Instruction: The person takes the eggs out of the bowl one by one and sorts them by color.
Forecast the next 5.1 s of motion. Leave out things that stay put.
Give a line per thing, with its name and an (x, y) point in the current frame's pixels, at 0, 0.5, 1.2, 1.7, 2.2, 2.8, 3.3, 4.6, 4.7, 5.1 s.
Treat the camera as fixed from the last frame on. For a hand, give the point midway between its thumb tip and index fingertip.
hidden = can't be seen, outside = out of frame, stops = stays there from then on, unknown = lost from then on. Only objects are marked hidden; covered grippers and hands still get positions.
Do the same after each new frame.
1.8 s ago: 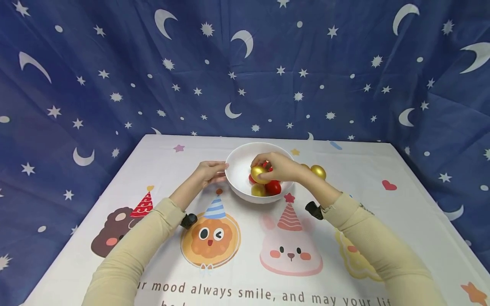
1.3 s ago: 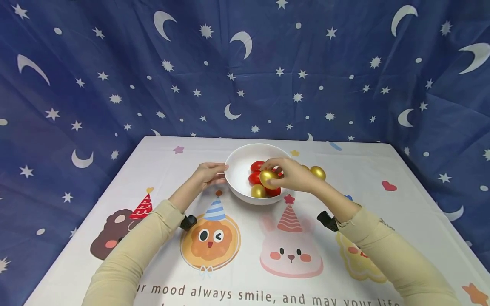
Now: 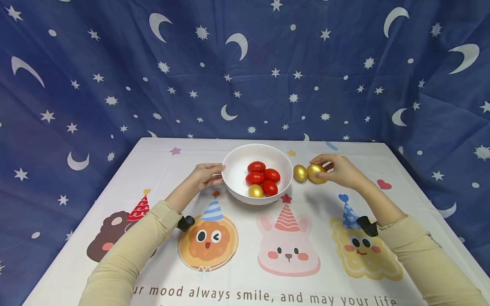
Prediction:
gold egg: (317, 173) (328, 172) (330, 169) (329, 171) (329, 174) stops
right hand: (312, 171) (322, 168) (324, 165) (323, 166) (324, 169) (323, 169) (324, 167) (314, 156) (312, 156) (299, 154)

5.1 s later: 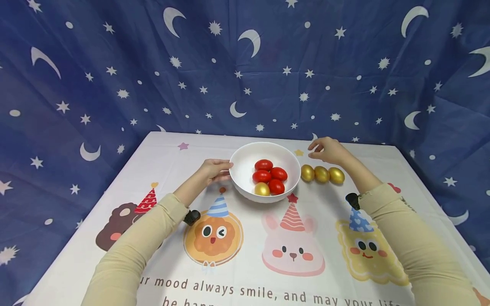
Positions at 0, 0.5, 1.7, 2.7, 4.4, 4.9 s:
right hand: (308, 154) (294, 154) (263, 168) (252, 186) unknown

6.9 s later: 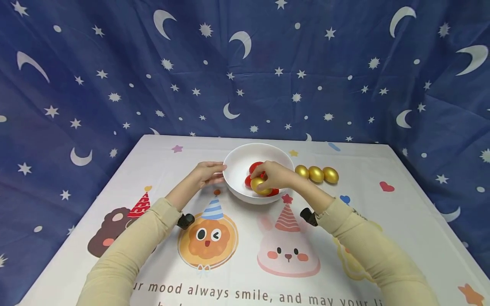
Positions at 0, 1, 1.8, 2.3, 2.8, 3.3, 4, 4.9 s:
gold egg: (260, 185) (268, 185) (280, 181) (295, 178) (310, 178) (320, 176) (339, 175) (349, 172)
right hand: (253, 185) (263, 183) (274, 180) (290, 176) (305, 174) (316, 173) (333, 170) (344, 166)

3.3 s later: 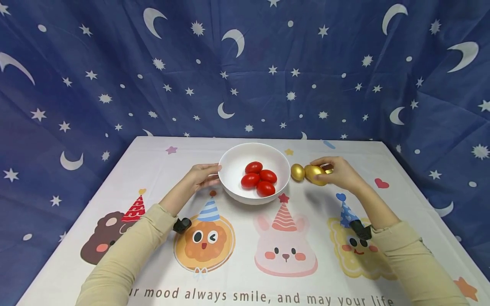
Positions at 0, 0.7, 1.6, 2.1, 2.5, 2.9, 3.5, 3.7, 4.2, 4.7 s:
gold egg: (315, 175) (334, 173) (344, 170) (341, 172) stops
right hand: (312, 172) (329, 168) (339, 164) (337, 167) (336, 169) (335, 169) (336, 167) (336, 166) (338, 161) (331, 158)

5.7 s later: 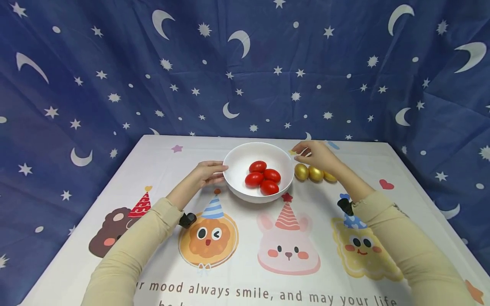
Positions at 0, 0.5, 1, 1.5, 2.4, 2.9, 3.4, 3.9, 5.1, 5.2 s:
red egg: (257, 167) (257, 167) (257, 167) (257, 167) (257, 167) (258, 166) (258, 166) (261, 162) (269, 163) (270, 165)
right hand: (294, 156) (273, 159) (262, 159) (254, 160) (249, 163) (250, 170) (251, 169) (253, 164) (262, 163) (263, 164)

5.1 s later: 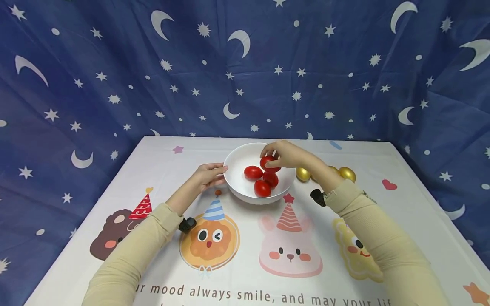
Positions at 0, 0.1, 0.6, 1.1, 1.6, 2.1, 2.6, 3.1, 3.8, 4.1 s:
red egg: (270, 164) (271, 165) (278, 175) (289, 182) (303, 193) stops
right hand: (263, 164) (264, 165) (271, 173) (283, 180) (297, 190) (302, 188) stops

